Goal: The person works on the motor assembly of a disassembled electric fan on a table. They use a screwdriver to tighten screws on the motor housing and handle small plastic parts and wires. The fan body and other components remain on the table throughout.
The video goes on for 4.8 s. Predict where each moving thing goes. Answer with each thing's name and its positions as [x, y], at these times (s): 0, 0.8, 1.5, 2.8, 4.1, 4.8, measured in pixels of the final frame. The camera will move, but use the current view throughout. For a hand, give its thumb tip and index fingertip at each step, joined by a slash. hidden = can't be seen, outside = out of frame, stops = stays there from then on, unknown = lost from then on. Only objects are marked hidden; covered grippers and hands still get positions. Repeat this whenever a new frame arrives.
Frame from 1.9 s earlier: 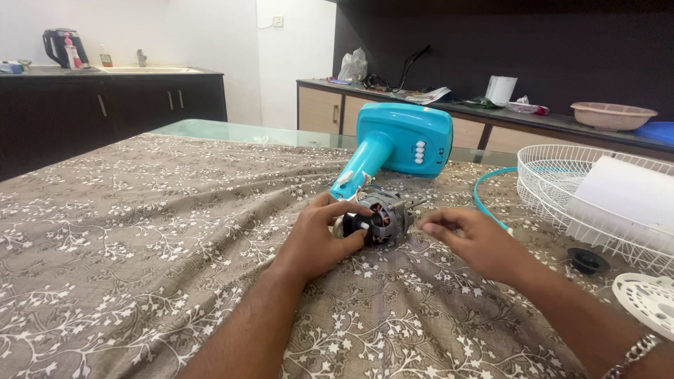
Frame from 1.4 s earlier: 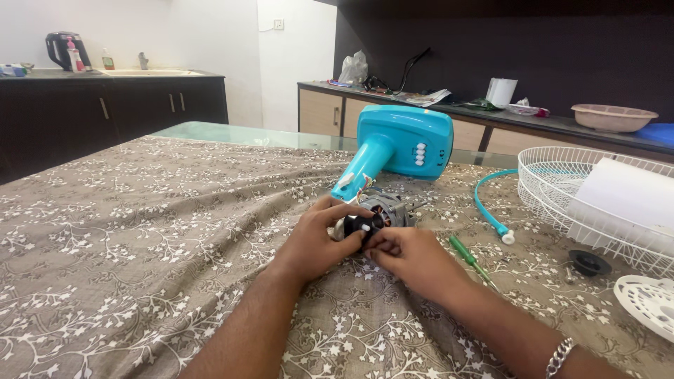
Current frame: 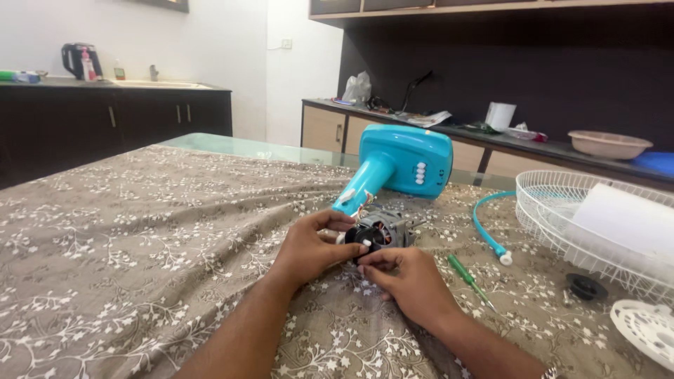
green-handled screwdriver: [465, 277] [465, 277] [465, 277] [465, 277] [402, 246] [406, 278]
left hand: [360, 251]/[352, 224] [360, 251]/[352, 227] [361, 251]/[353, 228] [363, 252]/[361, 228] [362, 257]/[366, 234] [357, 258]/[368, 233]
right hand: [364, 269]/[361, 266] [361, 271]/[364, 262] [363, 268]/[371, 266] [360, 273]/[369, 260] [413, 257]/[418, 247] [392, 282]/[391, 272]

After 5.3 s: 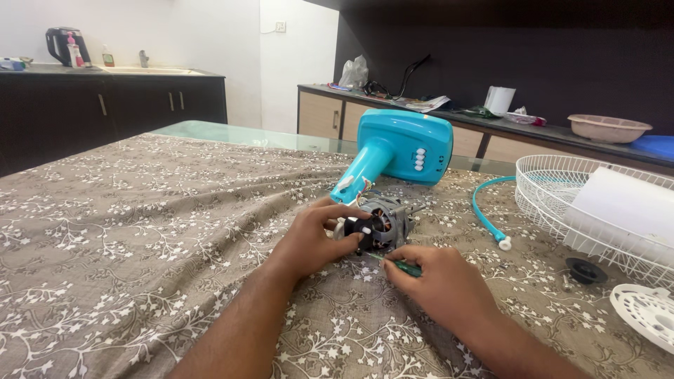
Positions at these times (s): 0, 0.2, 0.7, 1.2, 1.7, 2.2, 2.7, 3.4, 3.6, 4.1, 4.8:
green-handled screwdriver: [399, 265] [393, 262] [392, 262] [391, 265] [393, 266] [394, 266] [393, 268] [377, 261] [376, 259] stops
left hand: [358, 241]/[368, 213] [357, 240]/[367, 213] [359, 241]/[368, 214] [361, 241]/[368, 214] [361, 241]/[368, 214] [359, 242]/[367, 214] [360, 243]/[368, 216] [362, 243]/[366, 216] [362, 242]/[368, 214] [359, 256]/[370, 215] [363, 266]/[371, 215]

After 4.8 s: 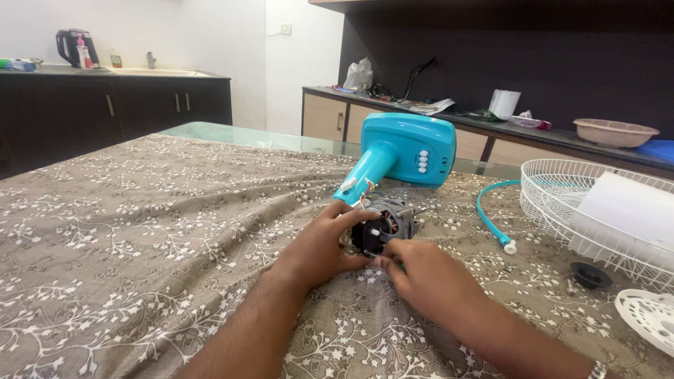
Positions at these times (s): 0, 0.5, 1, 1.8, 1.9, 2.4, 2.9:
green-handled screwdriver: [380, 257] [397, 266] [378, 257] [404, 257] [382, 251] stops
right hand: [383, 263]/[392, 264] [381, 252]/[374, 264] [386, 259]/[393, 257] [387, 259]/[386, 251] [393, 259]/[393, 249] [388, 264]/[390, 248] [383, 260]/[382, 266]

